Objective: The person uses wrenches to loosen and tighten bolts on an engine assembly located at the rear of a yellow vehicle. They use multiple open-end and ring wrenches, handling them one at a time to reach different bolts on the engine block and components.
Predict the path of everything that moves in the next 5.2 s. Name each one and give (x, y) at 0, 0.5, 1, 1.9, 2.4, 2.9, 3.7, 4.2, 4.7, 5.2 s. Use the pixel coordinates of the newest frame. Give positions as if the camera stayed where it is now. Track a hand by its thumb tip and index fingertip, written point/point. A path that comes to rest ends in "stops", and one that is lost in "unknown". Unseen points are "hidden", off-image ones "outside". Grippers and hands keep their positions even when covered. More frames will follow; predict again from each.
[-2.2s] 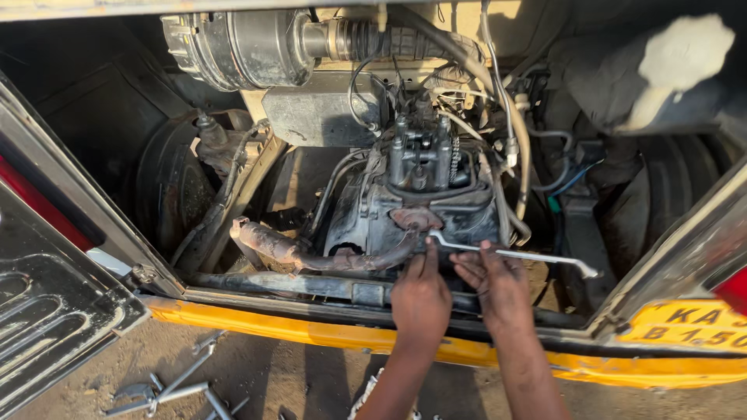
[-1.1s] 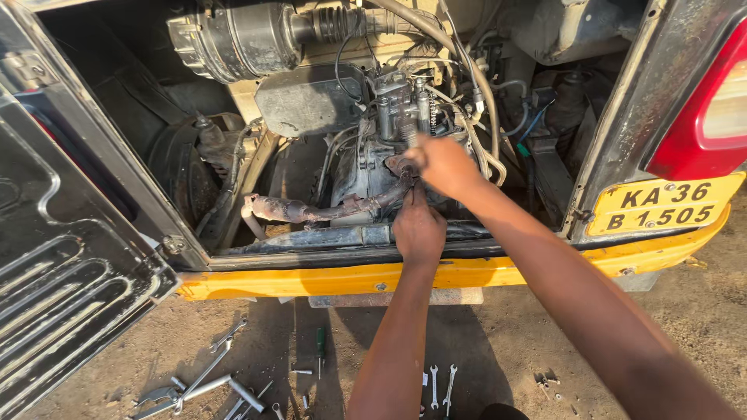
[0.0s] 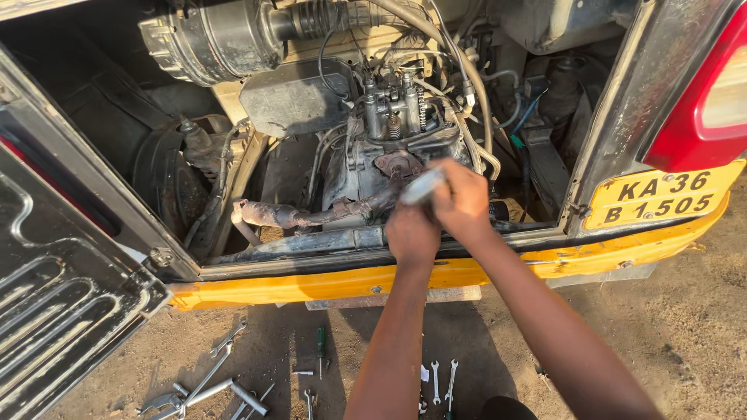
long silver double-ended ring wrench: (423, 187) (493, 174) (493, 178) (495, 171) (494, 184) (454, 118) (375, 152) (487, 128) (503, 176) (498, 182)
left hand: (429, 205)/(423, 203) (427, 211)/(411, 172) (425, 209)/(412, 174) (438, 215)/(414, 177) (439, 220)/(413, 184) (438, 211)/(412, 174) (439, 208)/(428, 194) (441, 207)/(436, 204) (438, 210)/(413, 174) (434, 205)/(413, 171)
right hand: (435, 177)/(432, 170) (461, 172)/(453, 173) (460, 175)/(455, 176) (466, 173)/(460, 169) (469, 187)/(463, 185) (437, 155)/(442, 148) (390, 168)/(388, 158) (441, 167)/(442, 172) (472, 166)/(467, 169) (463, 173)/(455, 175)

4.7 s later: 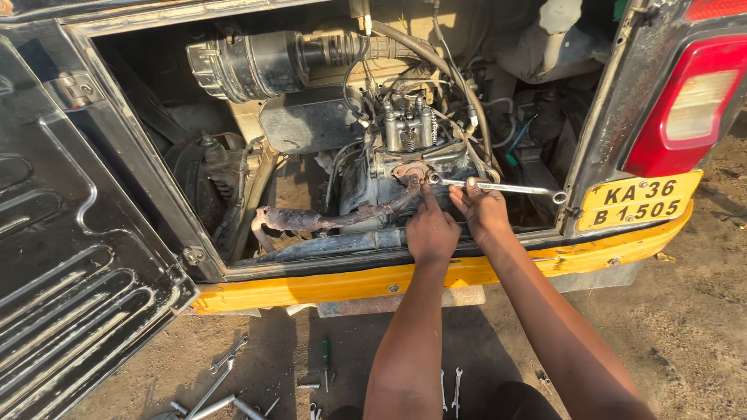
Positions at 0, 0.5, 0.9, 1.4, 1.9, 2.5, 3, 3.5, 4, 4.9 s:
long silver double-ended ring wrench: (498, 187) (494, 193) (489, 176) (490, 159) (387, 162) (419, 144) (493, 172) (491, 173) (492, 165) (383, 153)
left hand: (444, 215)/(422, 184) (441, 211)/(422, 181) (441, 216)/(423, 182) (441, 213)/(422, 182) (443, 214)/(437, 208) (445, 215)/(438, 211) (442, 215)/(420, 184) (443, 216)/(422, 182) (442, 216)/(421, 184) (437, 200)/(429, 196)
right hand: (472, 178)/(468, 181) (464, 185)/(456, 187) (466, 173)/(458, 174) (460, 165)/(457, 166) (399, 174)/(396, 164) (416, 172)/(422, 176) (471, 170)/(463, 173) (468, 171)/(462, 170) (467, 164)/(463, 168) (399, 172)/(403, 173)

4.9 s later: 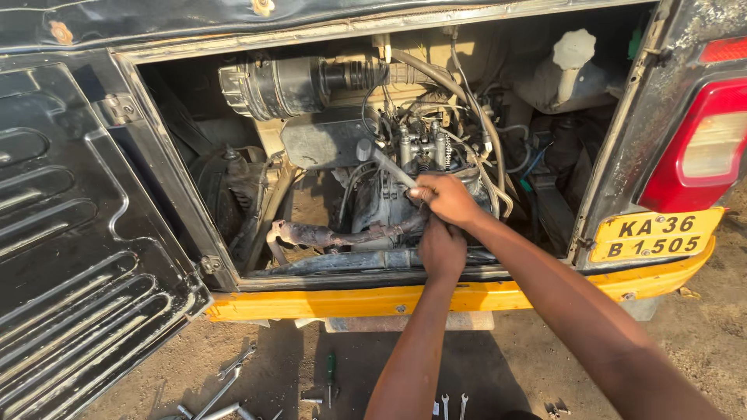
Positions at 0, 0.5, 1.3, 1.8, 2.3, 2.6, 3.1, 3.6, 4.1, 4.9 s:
long silver double-ended ring wrench: (399, 174) (553, 158) (478, 199) (382, 210) (376, 207) (378, 206) (381, 207) (381, 209) (381, 206) (428, 182)
left hand: (451, 223)/(443, 217) (454, 201)/(445, 212) (464, 198)/(488, 204) (391, 196)/(384, 202) (388, 198)/(385, 197) (394, 196)/(388, 196) (397, 198)/(389, 195) (398, 198)/(391, 198) (398, 197)/(393, 196) (408, 167)/(430, 173)
right hand: (415, 193)/(418, 194) (540, 181)/(529, 197) (491, 226)/(485, 241) (445, 201)/(453, 207) (435, 206)/(443, 207) (437, 196)/(438, 210) (436, 197)/(441, 209) (442, 196)/(444, 197) (440, 194)/(446, 207) (488, 218)/(486, 221)

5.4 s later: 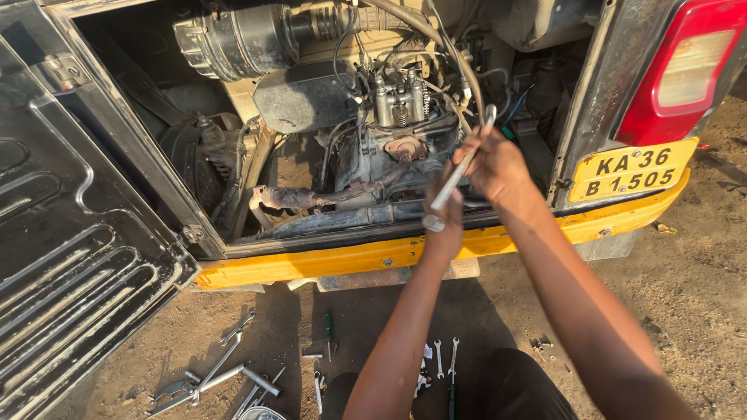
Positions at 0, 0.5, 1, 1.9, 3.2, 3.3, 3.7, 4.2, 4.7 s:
long silver double-ended ring wrench: (460, 170) (491, 138) (487, 148) (482, 132) (371, 127) (368, 128) (402, 124) (438, 121) (495, 166)
left hand: (454, 189)/(450, 166) (407, 167)/(405, 159) (405, 153)/(402, 148) (393, 153)/(393, 150) (370, 105)/(350, 111) (366, 104)/(345, 109) (402, 92)/(376, 88) (473, 71)/(456, 63) (431, 72)/(431, 76)
right hand: (486, 124)/(478, 127) (455, 163)/(445, 160) (444, 162)/(444, 161) (445, 158)/(439, 154) (456, 219)/(439, 209) (477, 215)/(467, 206) (457, 176)/(457, 154) (416, 201)/(436, 202) (433, 185)/(432, 183)

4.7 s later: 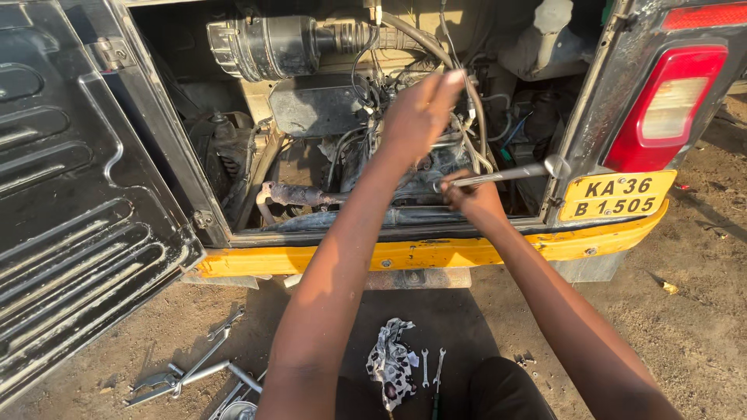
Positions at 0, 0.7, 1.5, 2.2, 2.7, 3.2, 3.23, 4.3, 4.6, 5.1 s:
long silver double-ended ring wrench: (502, 175) (489, 162) (445, 113) (407, 107) (482, 135) (489, 133) (487, 133) (478, 125) (408, 132) (413, 141)
left hand: (455, 81)/(451, 85) (406, 159)/(400, 155) (405, 165)/(398, 155) (398, 158)/(391, 151) (402, 163)/(397, 155) (405, 164)/(399, 156) (406, 164)/(399, 156) (407, 167)/(401, 160) (400, 167)/(393, 154) (395, 175)/(396, 165)
right hand: (442, 188)/(441, 186) (441, 170)/(435, 168) (427, 157)/(425, 151) (424, 130)/(418, 123) (462, 144)/(460, 148) (470, 140)/(468, 142) (469, 140)/(467, 142) (457, 138)/(456, 137) (416, 148)/(416, 143) (414, 150)/(412, 146)

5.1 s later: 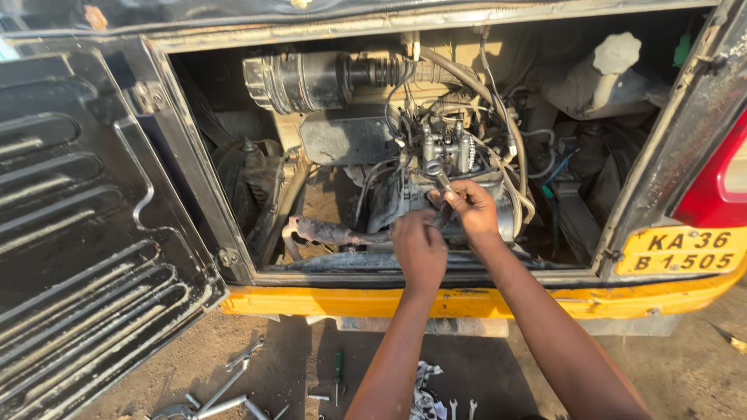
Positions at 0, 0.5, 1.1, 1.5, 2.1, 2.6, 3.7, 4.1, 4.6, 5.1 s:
long silver double-ended ring wrench: (446, 187) (424, 191) (413, 183) (432, 174) (419, 184) (423, 174) stops
left hand: (426, 225)/(429, 214) (428, 159)/(433, 188) (393, 149)/(410, 178) (443, 153)/(447, 179) (432, 155)/(432, 182) (435, 153)/(406, 163) (444, 169)/(429, 170) (440, 171)/(429, 174) stops
right hand: (447, 196)/(445, 192) (433, 200)/(433, 193) (481, 218)/(478, 212) (474, 220)/(469, 221) (469, 235)/(468, 208) (471, 219)/(465, 212) (458, 204)/(458, 204) (460, 205)/(459, 207) (462, 202)/(455, 209) (459, 203)/(462, 208)

